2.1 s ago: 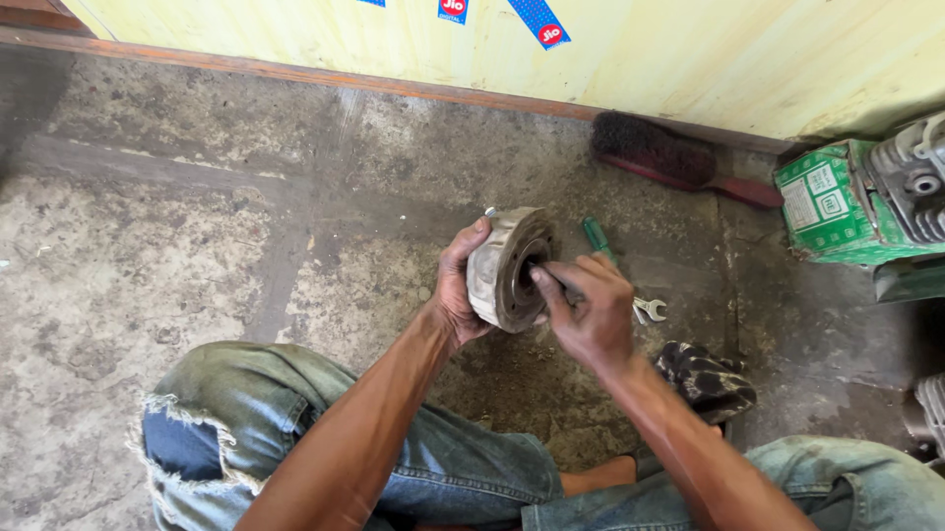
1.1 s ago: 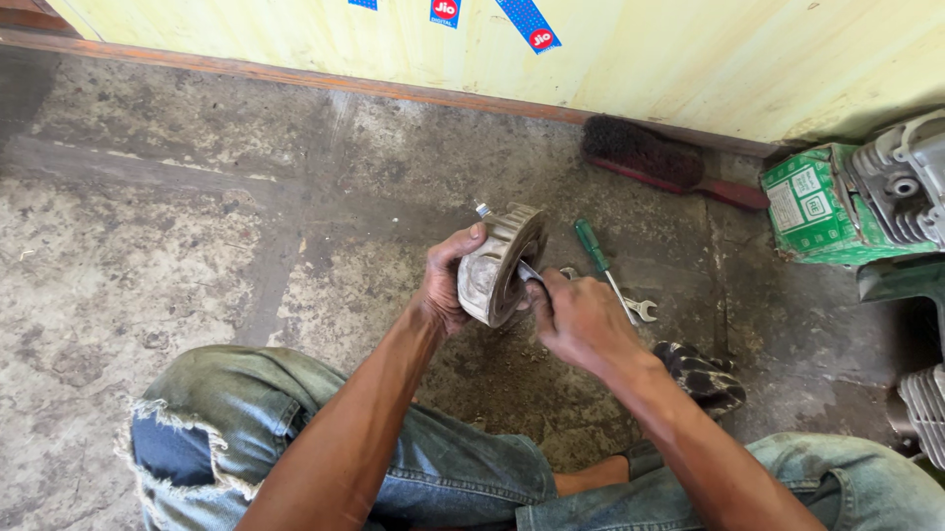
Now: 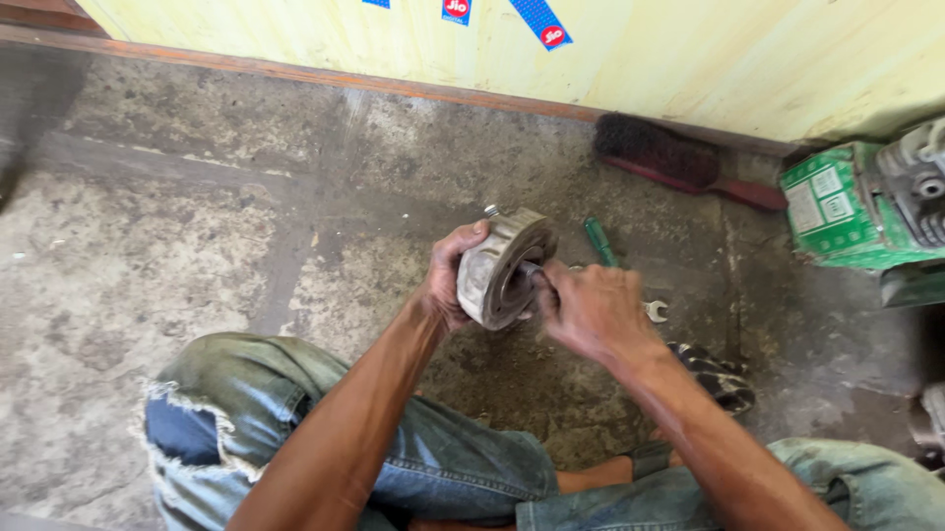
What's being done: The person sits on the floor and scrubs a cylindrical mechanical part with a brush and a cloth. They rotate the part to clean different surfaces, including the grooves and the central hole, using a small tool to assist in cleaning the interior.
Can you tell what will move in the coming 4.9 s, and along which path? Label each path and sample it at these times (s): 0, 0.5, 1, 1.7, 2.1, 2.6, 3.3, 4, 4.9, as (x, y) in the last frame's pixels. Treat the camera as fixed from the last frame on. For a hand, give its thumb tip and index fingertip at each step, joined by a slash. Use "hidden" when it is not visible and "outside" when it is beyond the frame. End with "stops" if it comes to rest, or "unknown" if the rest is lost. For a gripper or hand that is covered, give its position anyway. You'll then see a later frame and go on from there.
flat metal scraper blade: (534, 273) (525, 282) (531, 281) (533, 280) (532, 273) (524, 295) (530, 280) (563, 268) (597, 258)
left hand: (478, 227)/(522, 241) (482, 223)/(520, 234) (480, 228)/(524, 246) (473, 231)/(515, 236) (474, 226)/(518, 240) (493, 240)/(525, 251) (486, 231)/(519, 249) (457, 217)/(507, 223) (511, 302)/(479, 223)
right hand: (547, 294)/(557, 282) (534, 307)/(541, 311) (525, 289)/(532, 318) (534, 294)/(531, 304) (541, 292)/(556, 294) (528, 319)/(529, 323) (537, 302)/(548, 297) (562, 277)/(578, 294) (593, 266)/(600, 262)

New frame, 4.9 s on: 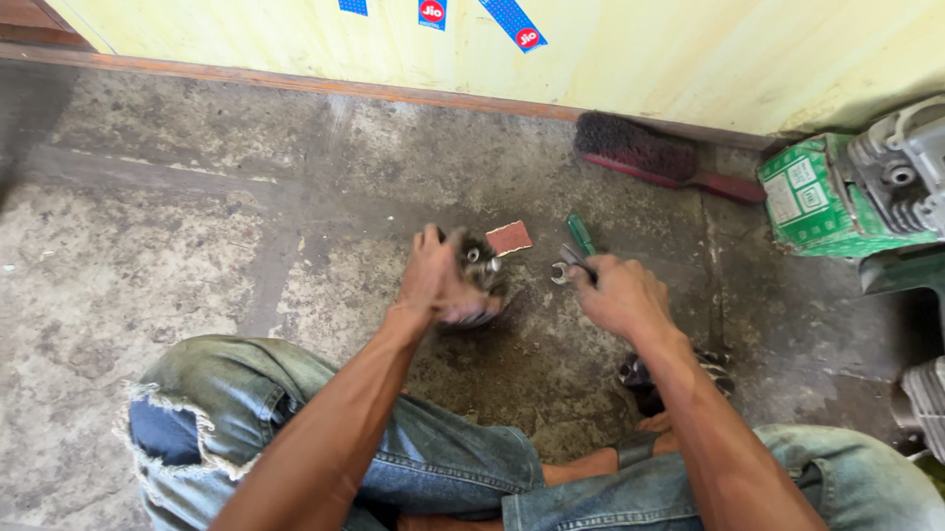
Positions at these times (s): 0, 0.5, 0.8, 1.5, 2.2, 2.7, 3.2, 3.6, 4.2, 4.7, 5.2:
round finned metal cylinder head: (475, 276) (464, 245) (496, 270) (501, 269) (503, 274) (499, 270) (496, 267) (502, 267) (504, 261) (472, 238) (435, 232)
flat metal scraper blade: (577, 263) (556, 261) (544, 258) (508, 268) (510, 268) (524, 281) (539, 300) stops
dark patterned cloth: (679, 376) (679, 376) (679, 376) (679, 376) (679, 376) (679, 376) (679, 376) (590, 302) (412, 288) (686, 353) (648, 319)
left hand: (495, 307)/(463, 231) (400, 201)/(451, 197) (418, 217)/(504, 230) (482, 240)/(512, 246) (487, 250)/(510, 253) (468, 239)/(498, 237) (440, 210)/(499, 225) (454, 208)/(512, 223) (479, 224)/(524, 242) (417, 193)/(473, 194) (397, 204)/(425, 188)
right hand: (573, 271)/(581, 267) (552, 271)/(555, 268) (550, 263)/(549, 268) (515, 282)/(521, 275) (519, 278)/(523, 271) (528, 287)/(525, 287) (626, 364)/(657, 330) (590, 275)/(597, 246) (499, 251)/(512, 251) (643, 341)/(648, 308) (532, 251)/(552, 229)

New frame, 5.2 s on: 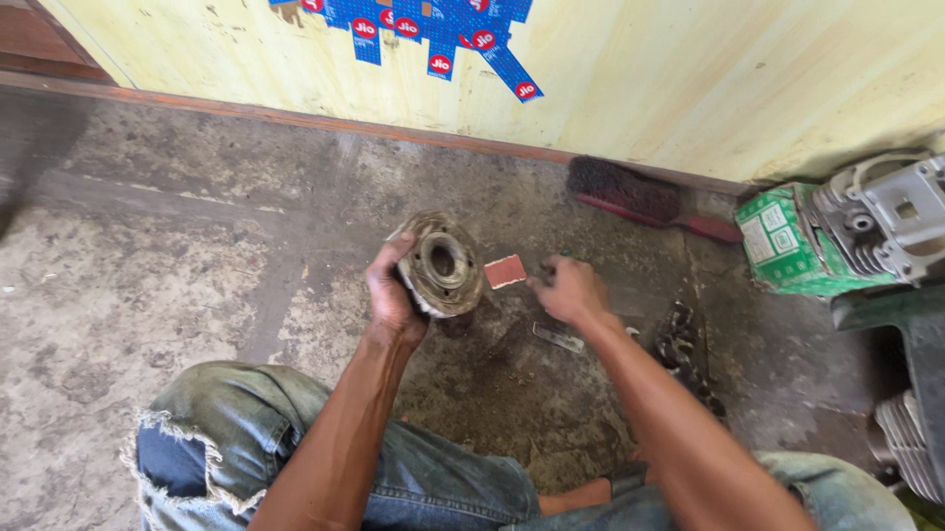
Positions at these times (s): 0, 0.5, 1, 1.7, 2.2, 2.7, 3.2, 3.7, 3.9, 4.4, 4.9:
round finned metal cylinder head: (440, 265) (454, 271) (465, 278) (469, 273) (476, 273) (475, 279) (476, 280) (475, 280) (477, 278) (481, 281) (485, 283)
small piece of sandpaper: (505, 271) (548, 264) (527, 274) (495, 288) (489, 301) (505, 302) (522, 282) (526, 285) (528, 282) (513, 293) (522, 288)
left hand: (407, 239)/(430, 223) (403, 240)/(445, 231) (443, 267)/(458, 252) (433, 252)/(463, 246) (438, 252)/(468, 247) (438, 253)/(474, 250) (434, 253)/(476, 247) (433, 253)/(470, 246) (432, 252)/(473, 244) (438, 250)/(476, 248) (443, 252)/(486, 250)
right hand: (529, 284)/(547, 264) (538, 274)/(542, 256) (511, 356)/(514, 278) (511, 314)/(508, 291) (517, 320)/(492, 309) (535, 310)/(507, 304) (531, 311)/(511, 305) (537, 312)/(515, 302) (536, 317)/(513, 307) (522, 311)/(509, 310) (535, 306)/(511, 305)

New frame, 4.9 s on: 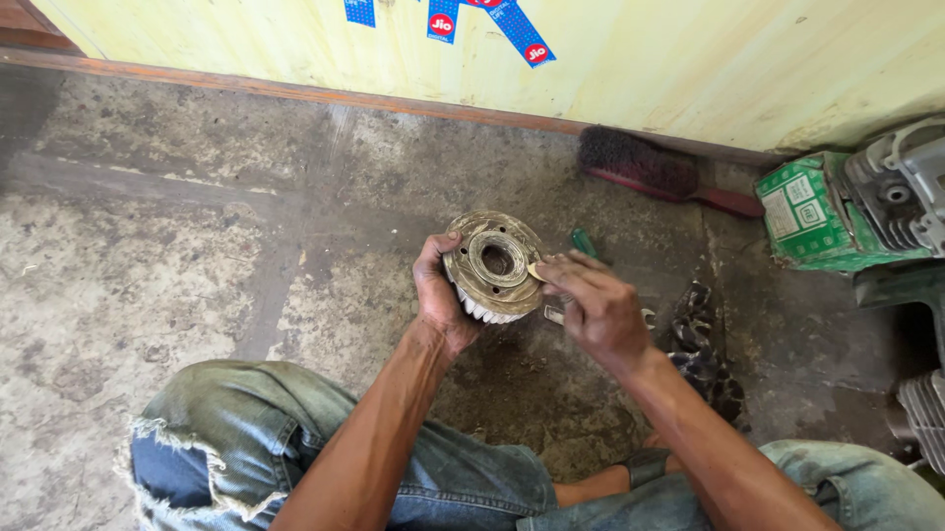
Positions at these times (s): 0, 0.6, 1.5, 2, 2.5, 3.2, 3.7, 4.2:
small piece of sandpaper: (537, 271) (498, 309) (508, 307) (541, 269) (521, 290) (509, 305) (508, 301) (530, 281)

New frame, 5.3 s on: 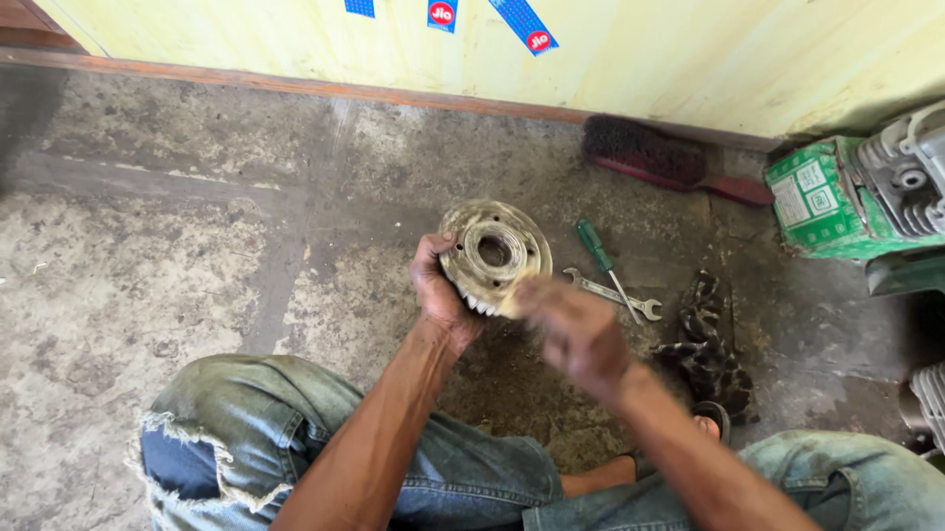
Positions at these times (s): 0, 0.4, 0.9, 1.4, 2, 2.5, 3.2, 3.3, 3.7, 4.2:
small piece of sandpaper: (517, 298) (509, 307) (523, 286) (553, 260) (535, 285) (548, 265) (516, 284) (520, 279) (509, 296) (534, 276)
left hand: (446, 235)/(489, 221) (451, 236)/(490, 221) (451, 234)/(494, 223) (453, 236)/(495, 226) (447, 234)/(481, 221) (442, 232)/(484, 217) (453, 235)/(497, 221) (460, 234)/(501, 224) (461, 237)/(507, 229) (467, 237)/(512, 231)
right hand: (560, 296)/(534, 295) (554, 302)/(525, 296) (556, 291)/(525, 278) (569, 292)/(540, 288) (564, 285)/(537, 283) (564, 294)/(540, 298) (544, 298)/(517, 291) (551, 286)/(527, 276) (553, 295)/(525, 285) (562, 284)/(533, 275)

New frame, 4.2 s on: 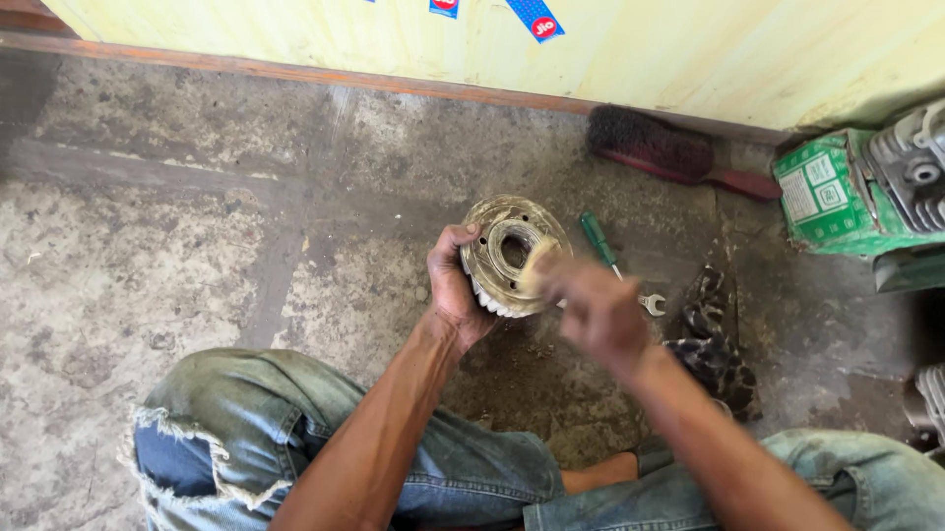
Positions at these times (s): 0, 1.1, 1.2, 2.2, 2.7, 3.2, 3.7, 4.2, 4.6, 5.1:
round finned metal cylinder head: (514, 255) (530, 291) (533, 295) (533, 289) (530, 281) (533, 277) (534, 282) (530, 275) stops
small piece of sandpaper: (537, 265) (514, 271) (537, 251) (509, 314) (512, 285) (514, 264) (517, 245) (507, 252) (513, 281) (514, 268)
left hand: (470, 225)/(516, 219) (504, 239)/(554, 267) (506, 239)/(548, 264) (513, 232)/(556, 262) (508, 219)/(549, 245) (499, 217)/(547, 248) (503, 219)/(556, 243) (494, 217)/(541, 242) (484, 210)/(540, 237) (490, 215)/(544, 241)
right hand: (566, 274)/(537, 265) (537, 295)/(531, 294) (535, 291)/(533, 292) (551, 310)/(520, 305) (544, 311)/(514, 300) (541, 296)/(517, 285) (539, 282)/(520, 263) (519, 280)/(514, 267) (523, 312)/(512, 289) (522, 307)/(509, 286)

